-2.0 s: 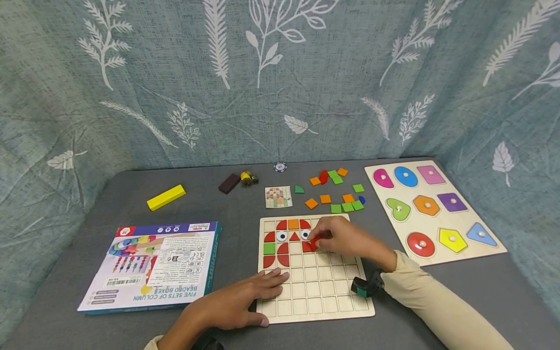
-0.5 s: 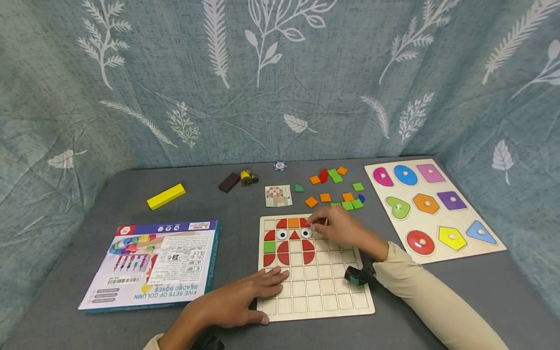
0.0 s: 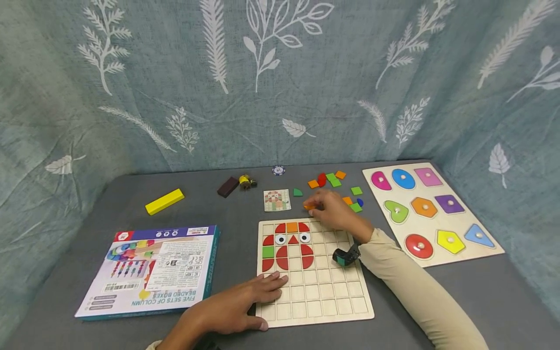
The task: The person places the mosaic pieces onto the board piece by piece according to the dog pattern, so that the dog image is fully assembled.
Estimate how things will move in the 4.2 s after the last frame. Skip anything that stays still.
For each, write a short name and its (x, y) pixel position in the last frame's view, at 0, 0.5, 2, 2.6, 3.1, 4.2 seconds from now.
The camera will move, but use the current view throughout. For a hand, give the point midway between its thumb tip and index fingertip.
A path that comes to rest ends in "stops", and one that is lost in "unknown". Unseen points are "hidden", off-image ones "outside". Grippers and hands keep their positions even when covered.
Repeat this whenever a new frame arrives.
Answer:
orange square tile: (309, 206) (310, 208) (297, 255) stops
right hand: (296, 208) (296, 206) (284, 249) (283, 251) (288, 239) (320, 202)

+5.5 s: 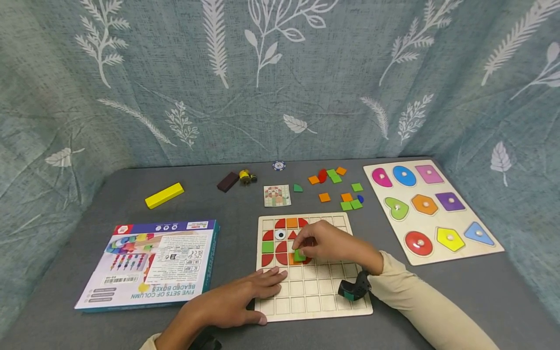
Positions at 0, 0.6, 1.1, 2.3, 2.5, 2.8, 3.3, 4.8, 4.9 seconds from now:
green square tile: (299, 256) (295, 273) stops
green square tile: (347, 206) (347, 206) (347, 206) (347, 206) (344, 207) (344, 206) (340, 205) (296, 288) (296, 288)
right hand: (287, 249) (283, 265) (291, 240) (330, 203) (330, 203) (330, 203) (327, 203) (282, 278) (282, 278)

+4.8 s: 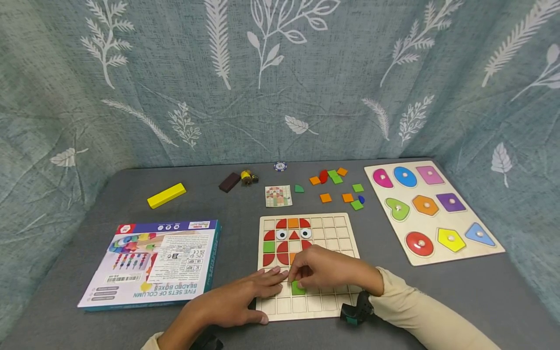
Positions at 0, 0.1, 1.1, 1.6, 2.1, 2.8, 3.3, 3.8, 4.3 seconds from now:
green square tile: (357, 204) (357, 204) (356, 206) (355, 206) (356, 210) (324, 242) (300, 284) (298, 304) (298, 304)
right hand: (284, 278) (284, 278) (324, 212) (339, 204) (340, 209) (310, 234) (287, 276) (282, 294) (295, 251)

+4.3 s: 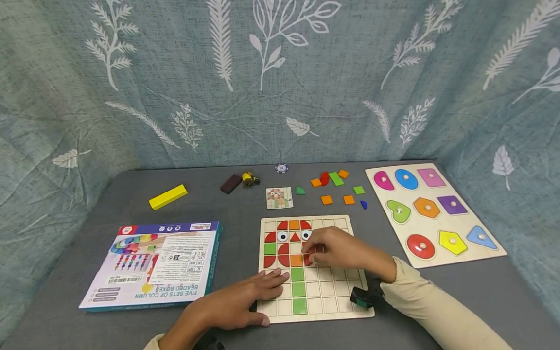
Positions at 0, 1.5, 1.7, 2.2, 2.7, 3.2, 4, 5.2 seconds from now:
orange square tile: (326, 199) (327, 203) (328, 205) (321, 220) (312, 259) (312, 274) stops
right hand: (296, 253) (314, 201) (315, 202) (310, 215) (299, 252) (298, 265) (322, 213) (330, 203)

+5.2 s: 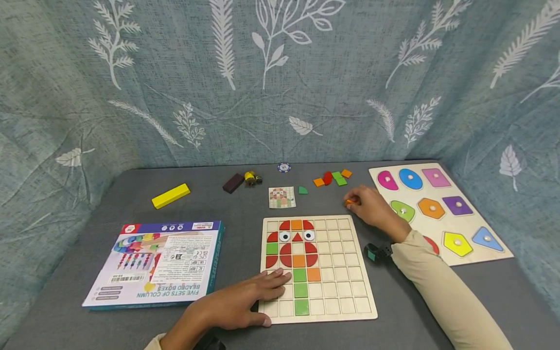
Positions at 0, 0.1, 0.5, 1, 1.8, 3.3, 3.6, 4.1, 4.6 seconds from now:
orange square tile: (349, 202) (345, 205) (330, 224) (320, 261) (315, 289) stops
right hand: (333, 203) (330, 206) (316, 221) (306, 254) (301, 281) (313, 192) (317, 179) stops

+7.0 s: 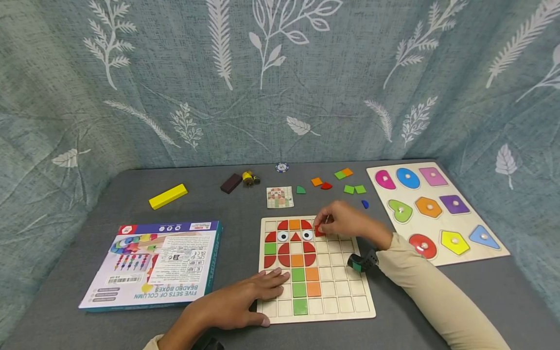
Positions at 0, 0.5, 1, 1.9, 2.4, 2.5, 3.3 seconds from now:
right hand: (305, 227) (305, 229) (299, 230) (305, 227) (313, 207) (315, 203) (339, 186)

